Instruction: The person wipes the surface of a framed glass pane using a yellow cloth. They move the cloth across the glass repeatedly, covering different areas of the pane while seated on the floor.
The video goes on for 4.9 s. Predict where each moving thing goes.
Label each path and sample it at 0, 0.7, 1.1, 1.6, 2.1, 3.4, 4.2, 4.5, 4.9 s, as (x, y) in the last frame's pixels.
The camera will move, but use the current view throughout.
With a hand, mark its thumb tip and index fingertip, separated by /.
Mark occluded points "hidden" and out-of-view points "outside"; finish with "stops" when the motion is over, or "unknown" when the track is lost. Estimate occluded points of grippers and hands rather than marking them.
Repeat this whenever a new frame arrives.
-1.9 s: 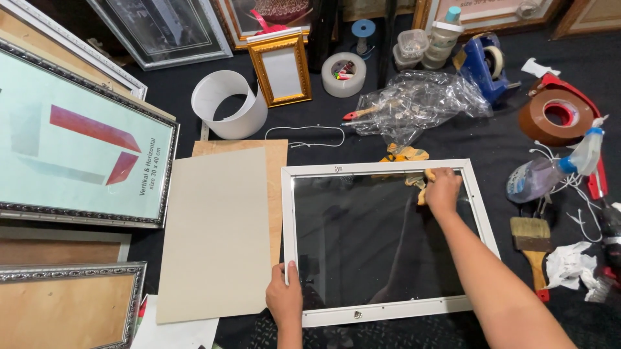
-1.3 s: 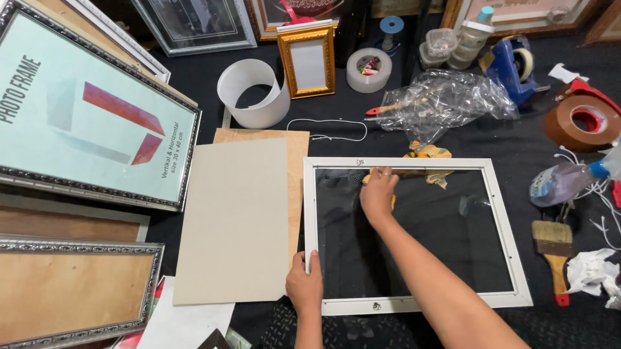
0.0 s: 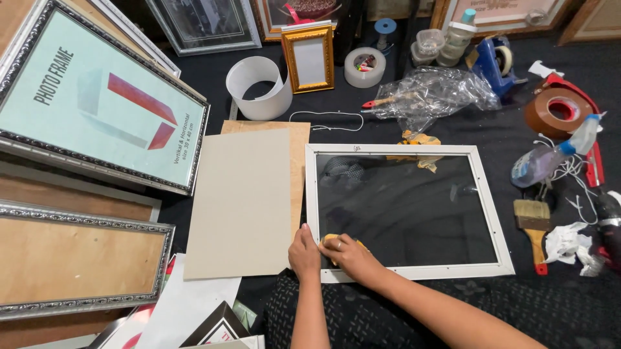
yellow wiping cloth: (336, 243) (384, 257) (435, 252) (484, 254) (487, 252) (456, 212) (453, 161) (430, 163) (368, 164)
right hand: (331, 257)/(323, 253) (387, 271)/(385, 273) (439, 266)/(436, 268) (490, 261)/(487, 265) (487, 256)/(484, 260) (468, 214)/(467, 199) (456, 164)/(461, 148) (428, 166)/(430, 154) (361, 170)/(363, 156)

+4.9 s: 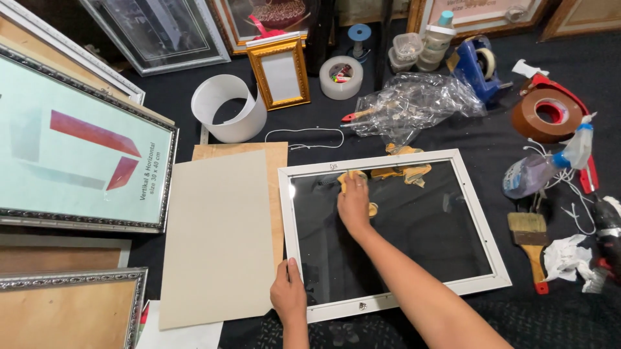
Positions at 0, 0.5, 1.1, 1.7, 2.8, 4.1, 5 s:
yellow wiping cloth: (351, 184) (305, 207) (369, 276) (410, 251) (339, 297) (326, 274) (437, 209)
white picture frame with glass pane: (386, 232) (387, 232) (389, 236) (397, 245) (394, 258) (390, 245) (392, 241)
left hand: (291, 262)/(295, 264) (289, 262)/(295, 262) (288, 265)/(293, 262) (308, 290)/(290, 269) (300, 303)/(291, 292) (296, 281)/(292, 281) (286, 277)/(298, 279)
right hand: (344, 192)/(346, 176) (302, 220)/(297, 211) (375, 289)/(368, 283) (417, 255)/(407, 241) (319, 322)/(321, 322) (315, 288)/(311, 275) (434, 216)/(440, 206)

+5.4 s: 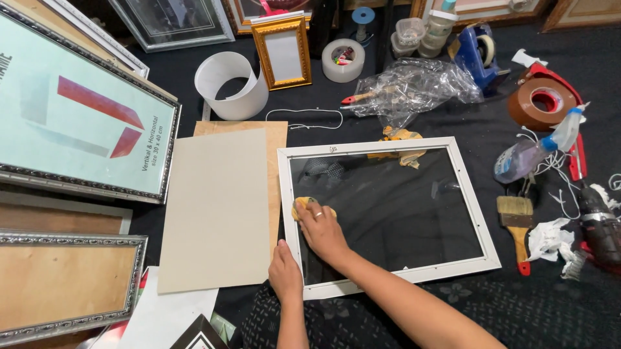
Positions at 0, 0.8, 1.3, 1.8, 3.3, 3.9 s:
yellow wiping cloth: (307, 207) (447, 158) (399, 161) (344, 166) (403, 199) (338, 233)
right hand: (303, 222)/(298, 203) (449, 163)/(453, 148) (396, 167)/(398, 151) (342, 171)/(343, 154) (397, 212)/(405, 192) (352, 243)/(334, 227)

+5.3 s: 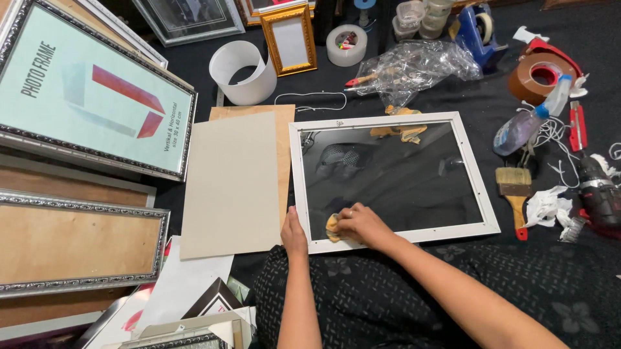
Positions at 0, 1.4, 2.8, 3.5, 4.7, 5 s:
yellow wiping cloth: (334, 227) (316, 226) (477, 214) (367, 217) (468, 181) (426, 178)
right hand: (339, 232)/(341, 233) (313, 233)/(318, 231) (478, 217)/(476, 215) (363, 220)/(362, 215) (473, 194)/(465, 174) (420, 184)/(424, 171)

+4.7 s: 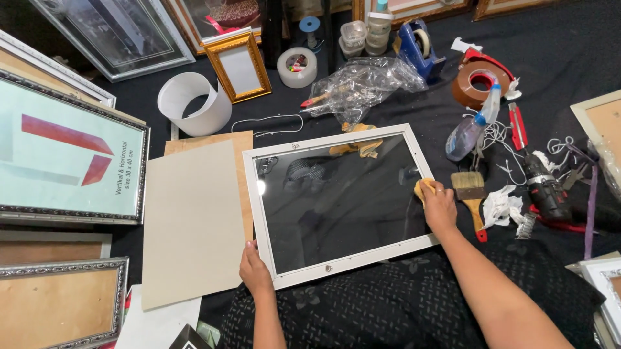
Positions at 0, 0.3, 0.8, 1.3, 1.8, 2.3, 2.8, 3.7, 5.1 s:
yellow wiping cloth: (425, 188) (386, 190) (268, 212) (325, 187) (411, 168) (326, 178) (275, 189) (400, 141) (262, 178)
right hand: (432, 200)/(421, 182) (381, 197)/(383, 183) (262, 229)/(260, 211) (336, 196)/(324, 181) (419, 178)/(411, 158) (323, 189)/(322, 170) (281, 197)/(271, 187) (402, 150)/(400, 133) (267, 191)/(256, 179)

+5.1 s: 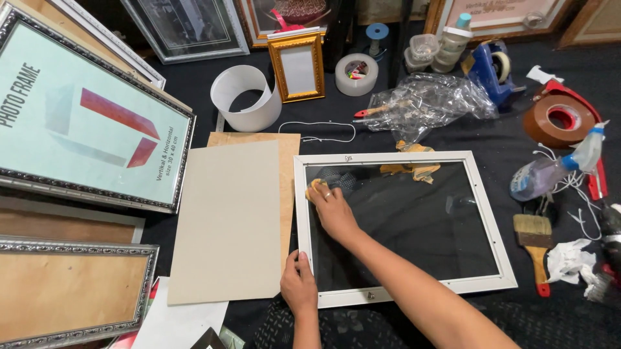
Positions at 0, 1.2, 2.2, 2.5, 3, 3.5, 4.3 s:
yellow wiping cloth: (316, 190) (413, 226) (474, 262) (484, 259) (467, 246) (456, 251) (356, 274)
left hand: (301, 256)/(299, 253) (297, 260)/(303, 251) (311, 274)/(303, 266) (318, 282)/(307, 262) (313, 282)/(305, 270) (302, 283)/(300, 275) (295, 277)/(308, 279)
right hand: (319, 204)/(310, 190) (403, 236)/(405, 220) (485, 260)/(483, 245) (494, 258)/(498, 243) (475, 242)/(478, 219) (461, 247)/(455, 238) (359, 283)/(355, 276)

